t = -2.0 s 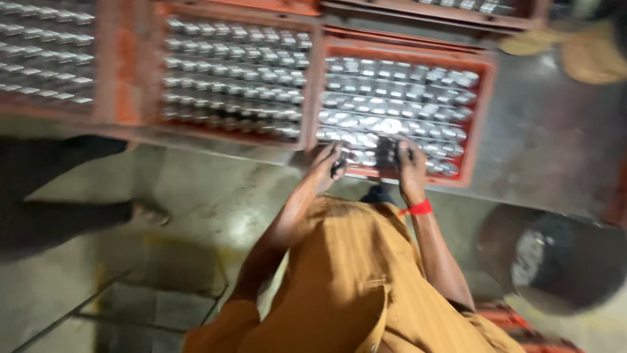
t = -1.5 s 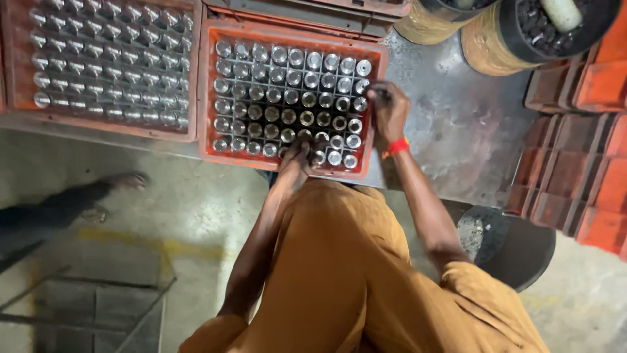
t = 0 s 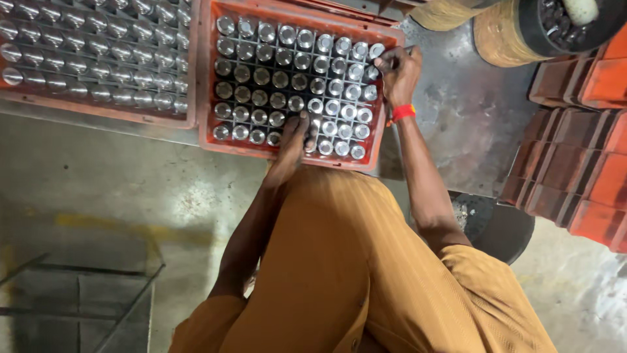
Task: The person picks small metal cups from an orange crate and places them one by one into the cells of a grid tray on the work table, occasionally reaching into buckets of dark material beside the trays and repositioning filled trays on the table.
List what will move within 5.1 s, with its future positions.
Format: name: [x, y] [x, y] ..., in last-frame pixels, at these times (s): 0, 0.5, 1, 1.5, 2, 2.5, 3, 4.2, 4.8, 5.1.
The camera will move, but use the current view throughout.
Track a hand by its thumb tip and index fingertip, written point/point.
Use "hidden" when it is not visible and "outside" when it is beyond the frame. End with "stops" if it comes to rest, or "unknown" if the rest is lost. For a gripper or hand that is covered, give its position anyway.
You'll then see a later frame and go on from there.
left hand: [307, 111]/[317, 118] [318, 114]/[320, 114] [270, 96]/[268, 94] [272, 102]/[264, 103] [267, 103]/[261, 106] [256, 98]/[246, 96] [254, 93]/[246, 93] [251, 94]/[244, 93] [249, 108]/[241, 107] [241, 121]/[235, 120]
right hand: [379, 55]/[387, 54] [364, 106]/[368, 101] [385, 62]/[388, 59] [382, 79]/[382, 78] [381, 80]/[377, 78] [361, 75]/[363, 79] [361, 71]/[357, 78] [359, 73]/[354, 79] [359, 88]/[354, 89] [445, 83]/[462, 81]

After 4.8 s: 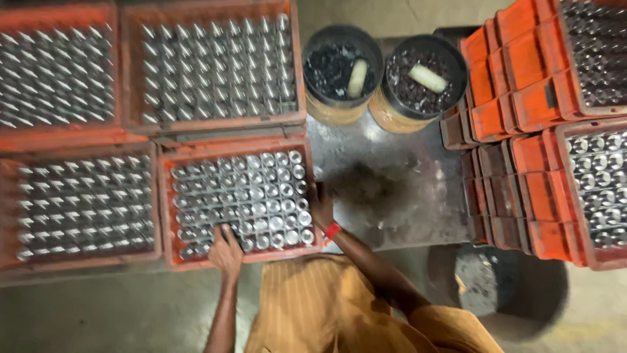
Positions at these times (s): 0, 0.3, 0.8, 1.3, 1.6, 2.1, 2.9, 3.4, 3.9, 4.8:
pale cream plastic cylinder tool: [427, 78] [427, 78] [438, 61] [338, 185] [341, 202] [319, 234] [330, 208] [337, 185] [338, 157] [337, 181]
left hand: [226, 225]/[221, 225] [220, 238]/[217, 238] [222, 224]/[219, 226] [236, 226]/[234, 224] [244, 228]/[238, 224] [231, 224]/[228, 222] [234, 220]/[222, 217] [234, 218]/[227, 216] [233, 217]/[223, 215] [327, 186]/[317, 183]
right hand: [313, 181]/[312, 182] [374, 157]/[394, 150] [430, 64]/[457, 35] [350, 175]/[348, 161] [338, 203]/[366, 178] [322, 238]/[326, 226] [335, 207]/[342, 191] [337, 185]/[346, 167] [339, 158]/[352, 133] [343, 180]/[357, 154]

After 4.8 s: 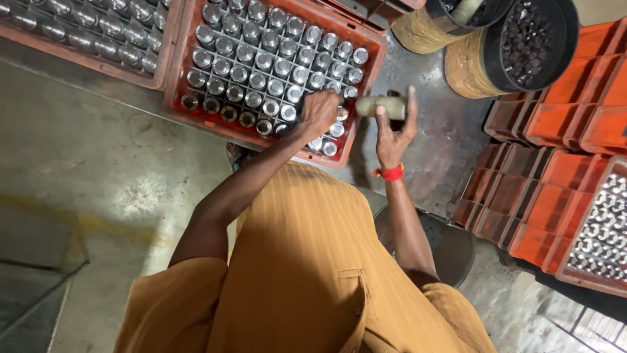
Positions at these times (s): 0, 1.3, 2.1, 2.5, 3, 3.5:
pale cream plastic cylinder tool: [381, 107] [365, 64] [379, 56] [358, 29] [334, 55] [323, 49]
left hand: [348, 109]/[340, 101] [236, 95]/[212, 82] [230, 92]/[215, 84] [233, 94]/[225, 88] [240, 100]/[231, 92] [209, 81]/[196, 79]
right hand: [382, 109]/[412, 90] [370, 64]/[389, 42] [382, 42]/[405, 17] [344, 27]/outside [326, 49]/[343, 28] [305, 39]/[327, 12]

